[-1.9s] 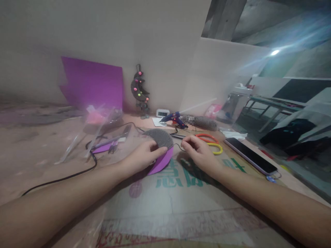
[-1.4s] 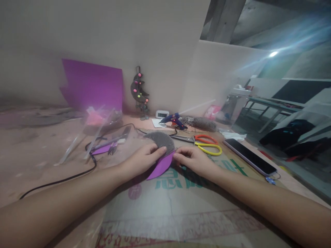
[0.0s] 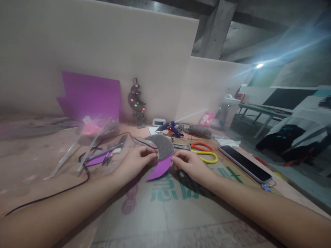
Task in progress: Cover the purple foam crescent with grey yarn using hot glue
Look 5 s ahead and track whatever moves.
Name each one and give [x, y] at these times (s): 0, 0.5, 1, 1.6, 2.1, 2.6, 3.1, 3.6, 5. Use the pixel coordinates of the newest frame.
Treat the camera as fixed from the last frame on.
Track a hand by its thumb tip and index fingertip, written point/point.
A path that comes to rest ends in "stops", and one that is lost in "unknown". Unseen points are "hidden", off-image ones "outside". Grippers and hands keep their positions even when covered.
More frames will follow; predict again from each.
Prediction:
left hand: [158, 154]/[156, 156] [155, 153]/[154, 153] [155, 156]/[157, 155] [157, 153]/[156, 158] [162, 156]/[153, 167] stops

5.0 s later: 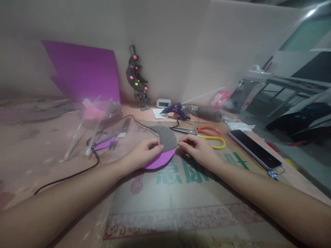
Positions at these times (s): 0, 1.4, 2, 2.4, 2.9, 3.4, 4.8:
purple foam crescent partly wrapped in grey yarn: [167, 145] [167, 145] [164, 141] [166, 128] [164, 126] [164, 128] [165, 130]
loose strand of grey yarn: [178, 144] [185, 138] [178, 144] hidden hidden hidden hidden
left hand: [164, 147]/[158, 153] [165, 147]/[157, 153] [162, 141]/[156, 149] [164, 129]/[158, 137] [162, 128]/[157, 136] [162, 129]/[156, 137] [163, 131]/[156, 139]
right hand: [179, 144]/[180, 147] [192, 132]/[189, 135] [183, 142]/[181, 151] [163, 133]/[163, 138] [170, 126]/[168, 126] [172, 125]/[172, 129] [169, 127]/[172, 132]

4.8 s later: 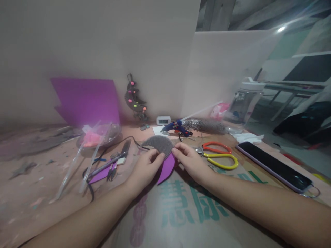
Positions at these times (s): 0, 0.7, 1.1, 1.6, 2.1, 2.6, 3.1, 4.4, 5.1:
left hand: [164, 154]/[158, 163] [165, 154]/[159, 163] [164, 152]/[157, 162] [167, 155]/[159, 165] [170, 158]/[164, 167] [167, 155]/[164, 164] [164, 152]/[162, 156] [166, 154]/[160, 161] unknown

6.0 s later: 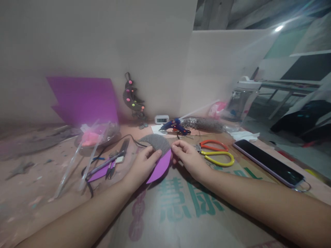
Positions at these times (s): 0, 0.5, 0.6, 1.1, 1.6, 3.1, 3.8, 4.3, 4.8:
left hand: [163, 151]/[154, 159] [165, 153]/[163, 159] [165, 154]/[165, 158] [163, 150]/[154, 159] [157, 146]/[157, 157] [157, 145]/[155, 152] [157, 145]/[154, 153] [160, 148]/[159, 159] [164, 151]/[162, 159]
right hand: [170, 146]/[172, 149] [172, 143]/[174, 149] [172, 143]/[173, 149] [171, 144]/[173, 151] [166, 150]/[170, 158] [162, 162]/[159, 163] [162, 161]/[161, 164] [166, 152]/[170, 158] [167, 151]/[168, 156]

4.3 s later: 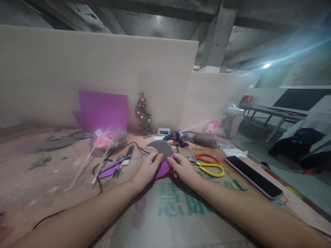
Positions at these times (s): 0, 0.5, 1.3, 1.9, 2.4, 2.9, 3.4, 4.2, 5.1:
loose strand of grey yarn: hidden hidden hidden hidden hidden [175, 155] [188, 167] [187, 169] [176, 155]
left hand: [162, 154]/[160, 163] [166, 156]/[163, 163] [166, 159]/[165, 164] [167, 160]/[165, 164] [167, 158]/[165, 164] [164, 156]/[158, 163] [165, 156]/[159, 163] [164, 155]/[158, 163] [166, 157]/[162, 163]
right hand: [167, 157]/[169, 164] [168, 156]/[168, 161] [168, 157]/[169, 159] [168, 157]/[170, 160] [168, 156]/[168, 158] [171, 156]/[175, 167] [183, 151]/[181, 151] [179, 158]/[176, 157] [175, 158]/[172, 155]

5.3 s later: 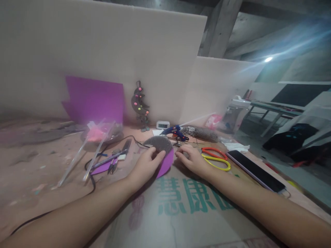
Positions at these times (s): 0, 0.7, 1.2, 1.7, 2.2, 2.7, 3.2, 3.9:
blue hot glue gun: [174, 132] [174, 132] [174, 132] [174, 132] [174, 132] [174, 131] [181, 126] [202, 144]
loose strand of grey yarn: [179, 154] [171, 166] [181, 166] [180, 167] [182, 169] stops
right hand: [176, 153]/[178, 157] [173, 176]/[175, 175] [182, 143]/[182, 148] [180, 147]/[178, 148] [185, 136]/[186, 128] [174, 136]/[175, 133] [176, 127]/[178, 129] [193, 147]/[192, 150]

